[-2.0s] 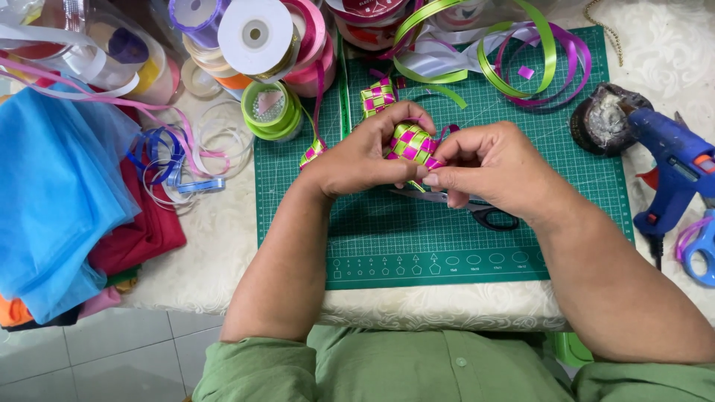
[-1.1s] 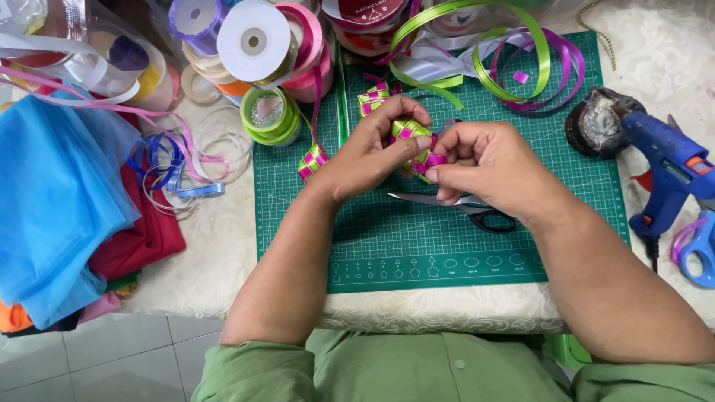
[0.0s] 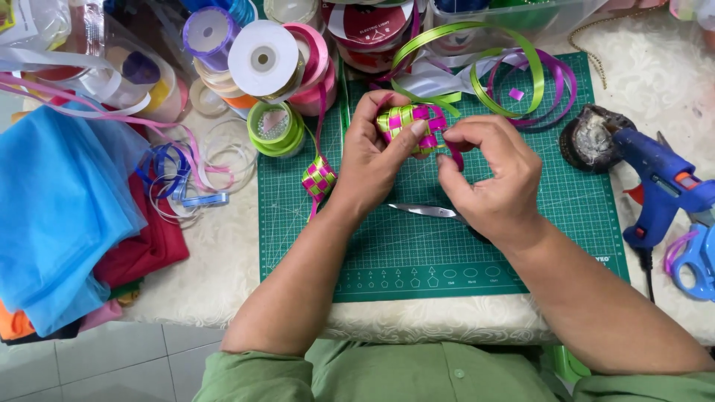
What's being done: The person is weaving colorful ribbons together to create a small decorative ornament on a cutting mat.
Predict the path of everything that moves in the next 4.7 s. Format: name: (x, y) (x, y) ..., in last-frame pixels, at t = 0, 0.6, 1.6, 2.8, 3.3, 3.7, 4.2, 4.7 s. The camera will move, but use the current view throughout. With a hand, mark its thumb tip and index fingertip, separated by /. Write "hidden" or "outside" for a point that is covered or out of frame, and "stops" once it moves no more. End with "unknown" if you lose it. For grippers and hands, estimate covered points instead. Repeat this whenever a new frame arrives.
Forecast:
pink and green woven ribbon ornament: (411, 128) (408, 127) (441, 116) (404, 145) (411, 145) (417, 140) (420, 136) (428, 139)
left hand: (421, 125)/(406, 101) (424, 128)/(403, 99) (394, 118)/(357, 48) (377, 105)/(370, 99) (392, 117)/(395, 108) (400, 115)/(394, 92) (392, 111)/(351, 60) (401, 121)/(356, 64)
right hand: (439, 148)/(446, 134) (457, 137)/(441, 140) (465, 143)/(473, 138) (429, 166)/(435, 160) (437, 164)/(437, 155) (441, 157)/(443, 150) (446, 151)/(463, 141) (468, 135)/(476, 141)

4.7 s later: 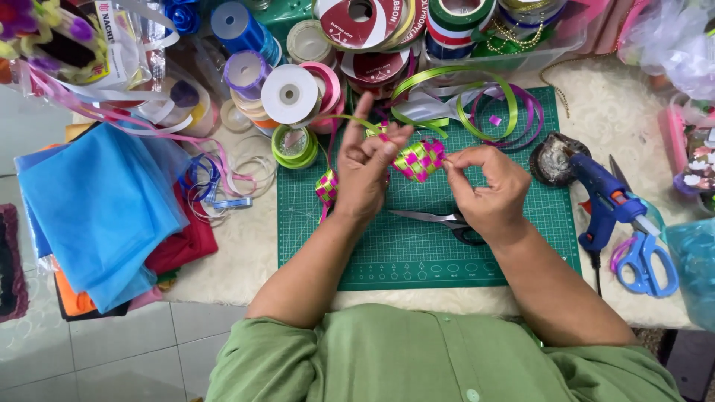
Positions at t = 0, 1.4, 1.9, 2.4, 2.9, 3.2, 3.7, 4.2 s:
pink and green woven ribbon ornament: (419, 160) (448, 155) (441, 160) (421, 145) stops
left hand: (398, 146)/(364, 99) (442, 182)/(432, 116) (437, 171)/(443, 134) (422, 156)/(413, 122) (419, 158)/(406, 128) (422, 159)/(405, 124) (408, 152)/(401, 130) (413, 152)/(408, 132)
right hand: (449, 157)/(454, 163) (479, 139)/(467, 138) (465, 140)/(455, 137) (473, 141)/(472, 124) (424, 164)/(439, 154) (427, 164)/(436, 166) stops

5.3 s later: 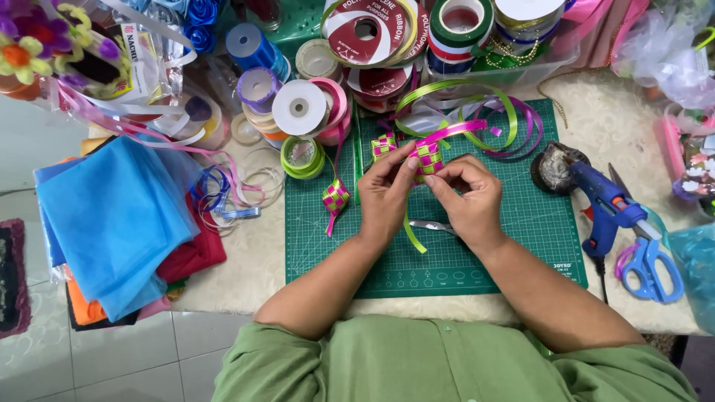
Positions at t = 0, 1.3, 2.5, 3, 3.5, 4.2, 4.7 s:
pink and green woven ribbon ornament: (426, 157) (409, 190) (424, 171) (438, 166) (429, 160) (435, 169) (432, 166)
left hand: (418, 161)/(416, 141) (404, 154)/(418, 158) (402, 155)/(426, 139) (427, 174)/(429, 147) (417, 161)/(413, 150) (423, 174)/(420, 167) (422, 175)/(419, 168)
right hand: (427, 177)/(435, 177) (415, 206)/(427, 212) (424, 188)/(437, 159) (445, 168)/(448, 149) (446, 167)/(455, 151) (435, 186)/(454, 182) (432, 186)/(449, 183)

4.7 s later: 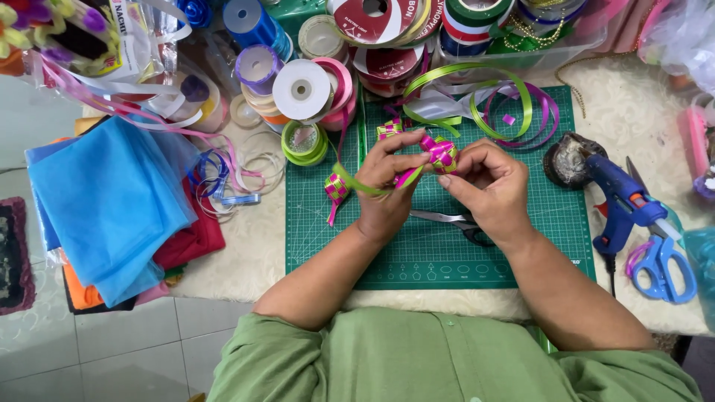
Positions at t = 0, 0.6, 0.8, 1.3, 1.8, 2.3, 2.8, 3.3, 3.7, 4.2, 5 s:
pink and green woven ribbon ornament: (441, 155) (440, 149) (438, 145) (441, 151) (430, 147) (452, 148) (437, 151) (433, 162) (436, 165) (439, 156) (455, 149)
left hand: (430, 165)/(428, 158) (425, 158)/(424, 153) (417, 151)/(417, 145) (425, 154)/(423, 151) (406, 135)/(406, 135) (374, 168)/(282, 158) (436, 158)/(440, 136) (441, 165)/(442, 132) (450, 168)/(451, 137) (437, 167)/(445, 133) (447, 164)/(456, 139)
right hand: (440, 177)/(458, 173) (448, 171)/(458, 171) (445, 169)/(453, 170) (448, 168)/(453, 175) (442, 168)/(454, 141) (453, 163)/(461, 139) (449, 160)/(471, 121) (441, 167)/(452, 157) (446, 168)/(455, 175) (437, 174)/(450, 171) (455, 159)/(457, 161)

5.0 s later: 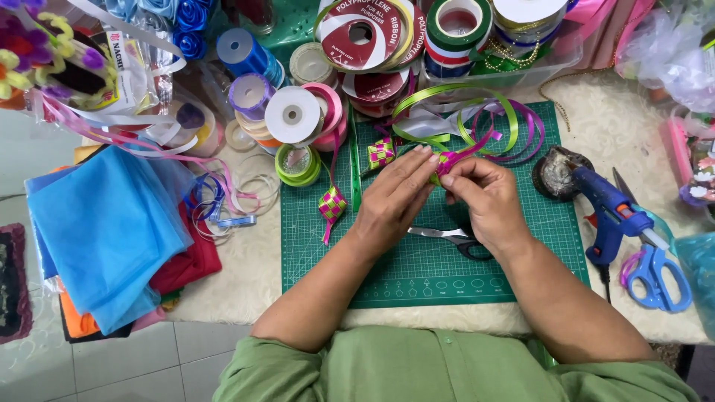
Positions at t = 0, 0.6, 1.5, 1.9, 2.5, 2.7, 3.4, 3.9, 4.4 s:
pink and green woven ribbon ornament: (442, 168) (440, 171) (417, 157) (422, 162) (443, 163) (438, 160) (437, 156) (433, 177) (440, 176)
left hand: (435, 183)/(441, 159) (438, 187)/(440, 161) (411, 166)/(403, 140) (421, 171)/(410, 141) (432, 180)/(426, 177) (422, 177)/(419, 174) (424, 179)/(418, 181) (413, 177)/(410, 169) (423, 182)/(422, 154)
right hand: (444, 176)/(446, 179) (441, 180)/(444, 185) (429, 183)/(436, 172) (429, 185)/(438, 174) (436, 184)/(453, 185) (434, 190)/(450, 189) (433, 178)/(437, 192) (432, 193)/(429, 172) (439, 180)/(441, 162)

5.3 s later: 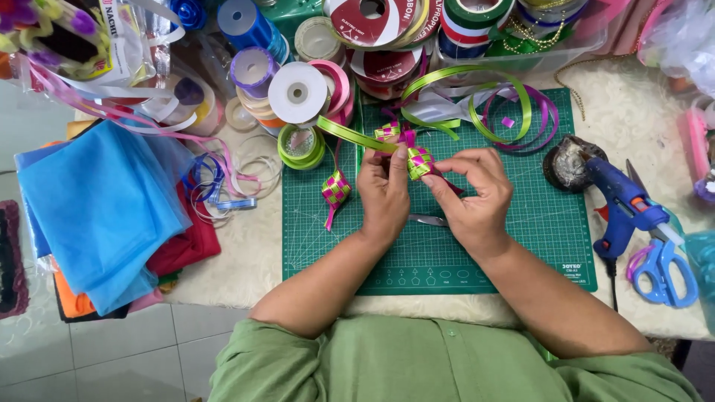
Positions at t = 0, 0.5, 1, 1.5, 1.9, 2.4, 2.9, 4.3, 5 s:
pink and green woven ribbon ornament: (418, 162) (411, 162) (411, 163) (410, 166) (407, 166) (408, 167) (398, 158) (428, 163) (426, 170)
left hand: (399, 151)/(400, 139) (394, 148)/(396, 134) (396, 151)/(402, 146) (393, 153)/(397, 148) (390, 148)/(395, 144) (393, 144)/(399, 147) (376, 135)/(394, 139) (414, 156)/(433, 145) (407, 156)/(431, 161)
right hand: (428, 176)/(437, 167) (420, 175)/(427, 180) (415, 179)/(425, 182) (415, 183)/(422, 187) (412, 184)/(417, 190) (415, 187)/(418, 192) (429, 169)/(425, 175) (430, 169)/(443, 161) (426, 179)/(438, 185)

